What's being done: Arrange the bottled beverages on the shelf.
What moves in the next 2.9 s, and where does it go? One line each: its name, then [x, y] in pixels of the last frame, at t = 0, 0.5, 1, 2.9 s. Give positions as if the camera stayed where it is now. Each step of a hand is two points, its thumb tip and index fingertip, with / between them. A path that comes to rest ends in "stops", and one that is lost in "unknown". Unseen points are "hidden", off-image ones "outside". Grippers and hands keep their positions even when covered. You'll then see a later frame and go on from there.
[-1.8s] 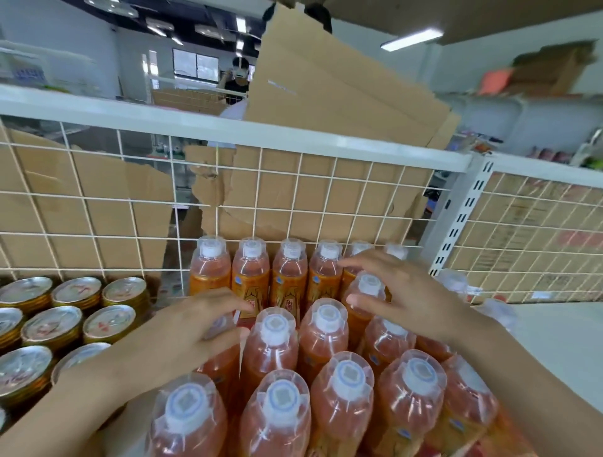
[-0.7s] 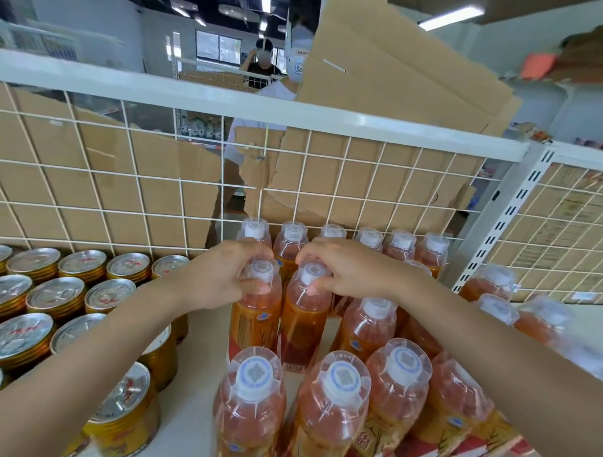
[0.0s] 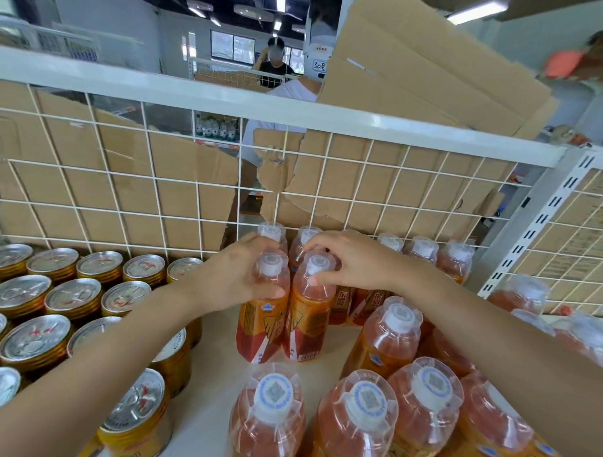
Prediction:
orange drink bottle: [263, 306] [266, 305] [264, 303] [284, 280]
orange drink bottle: [450, 298] [450, 298] [450, 298] [437, 302]
left hand: [287, 291]/[286, 246] [284, 295]/[286, 251] [270, 312]/[266, 256] [400, 310]/[412, 285]
right hand: [305, 278]/[300, 249] [320, 276]/[298, 253] [308, 293]/[298, 247] [421, 291]/[404, 261]

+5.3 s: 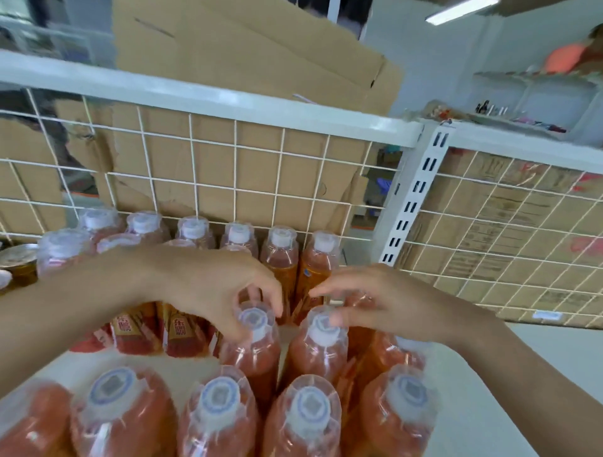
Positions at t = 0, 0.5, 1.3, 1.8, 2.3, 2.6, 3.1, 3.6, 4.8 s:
orange drink bottle: hidden hidden [275, 316] [275, 308] [275, 309] [276, 309] [275, 294] stops
orange drink bottle: [317, 351] [319, 342] [324, 313] [321, 312] [318, 312] [319, 310] [322, 299] stops
orange drink bottle: [34, 420] [34, 420] [34, 420] [34, 420] [34, 420] [34, 420] [34, 420] [34, 420] outside
right hand: [319, 319]/[302, 291] [316, 334]/[292, 295] [343, 286]/[316, 271] [320, 286]/[321, 250] [331, 280]/[307, 258] [334, 278]/[310, 255] [350, 266]/[351, 224] [350, 326]/[345, 271] outside

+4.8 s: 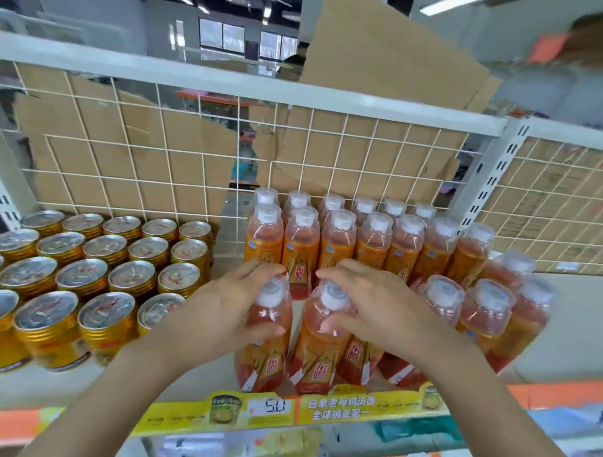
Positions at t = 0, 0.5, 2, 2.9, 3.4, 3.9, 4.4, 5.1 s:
orange drink bottle: [264, 335] [265, 297] [267, 271] stops
orange drink bottle: [320, 337] [307, 301] [309, 276] stops
orange drink bottle: [361, 356] [361, 356] [361, 356] [417, 319] [395, 293] [375, 278] [372, 279] [361, 272]
orange drink bottle: [424, 325] [424, 325] [424, 325] [420, 331] [402, 300] [389, 282] [390, 280] [393, 276]
left hand: [285, 332]/[291, 267] [281, 284]/[289, 236] [291, 276]/[284, 237] [410, 323]/[403, 276] [391, 280]/[388, 242] [378, 259]/[363, 230] [379, 268]/[356, 245] [402, 257]/[395, 233]
right hand: [314, 316]/[306, 258] [308, 279]/[298, 244] [405, 280]/[414, 247] [428, 323]/[416, 272] [403, 283]/[402, 247] [385, 266]/[390, 235] [380, 261]/[390, 230] [468, 243]/[466, 219]

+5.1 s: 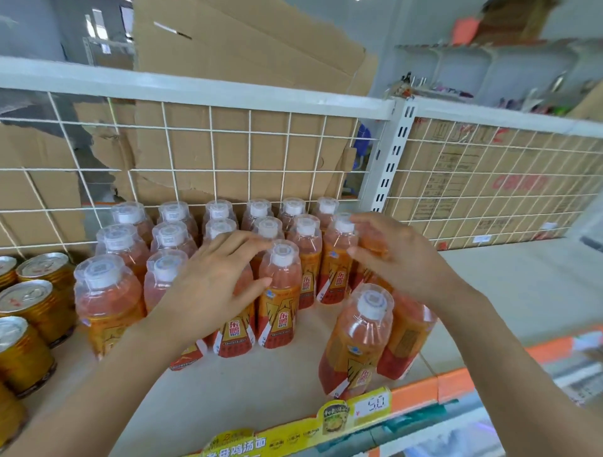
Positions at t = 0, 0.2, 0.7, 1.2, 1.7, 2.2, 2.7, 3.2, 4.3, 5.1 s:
orange drink bottle: [407, 266] [407, 266] [407, 266] [407, 266] [407, 266] [407, 266] [407, 266] [407, 266] [418, 291] [416, 290]
orange drink bottle: [356, 341] [356, 341] [367, 347] [358, 327] [343, 306] [332, 302] [322, 297] [326, 292] stops
orange drink bottle: [406, 332] [406, 332] [414, 329] [404, 327] [397, 323] [384, 316] [374, 308] [374, 310] [369, 286] [361, 288]
left hand: [269, 276]/[270, 244] [303, 290]/[305, 262] [388, 368]/[384, 287] [365, 334]/[376, 276] [349, 302]/[349, 243] [350, 302]/[355, 245] [342, 286]/[343, 231] [359, 267]/[364, 237] [377, 259]/[391, 233] [379, 277]/[380, 239]
right hand: [346, 247]/[346, 218] [411, 277]/[411, 252] [406, 330]/[430, 280] [391, 334]/[399, 277] [384, 327]/[388, 273] [369, 317]/[389, 261] [358, 304]/[393, 256] [418, 267]/[427, 250] [406, 268]/[421, 246] [401, 269]/[418, 245]

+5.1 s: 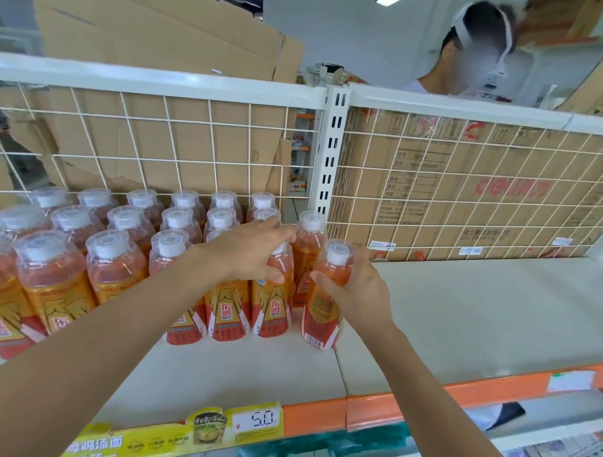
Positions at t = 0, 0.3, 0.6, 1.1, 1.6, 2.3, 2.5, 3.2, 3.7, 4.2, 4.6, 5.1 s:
orange drink bottle: [307, 254] [307, 254] [307, 254] [307, 254] [307, 254] [322, 281] [327, 304] [148, 349] outside outside [24, 339] [25, 336]
orange drink bottle: [326, 295] [327, 294] [329, 295] [326, 313] [281, 334] [165, 352] [165, 349] [80, 353] outside outside outside outside
left hand: [287, 277]/[297, 236] [284, 274]/[309, 227] [283, 274]/[304, 224] [349, 321]/[327, 252] [298, 333]/[277, 276] [187, 343]/[164, 282] [183, 347]/[162, 285] [118, 374]/[86, 299] outside outside outside outside/[6, 329]
right hand: [313, 270]/[342, 246] [311, 272]/[343, 244] [316, 308]/[336, 267] [317, 327]/[329, 292] [328, 290]/[339, 260] [307, 298]/[324, 259] [311, 321]/[329, 281] [152, 375]/[182, 312] [13, 381]/[59, 317] outside/[81, 324] [28, 380]/[89, 326] [32, 375]/[94, 319]

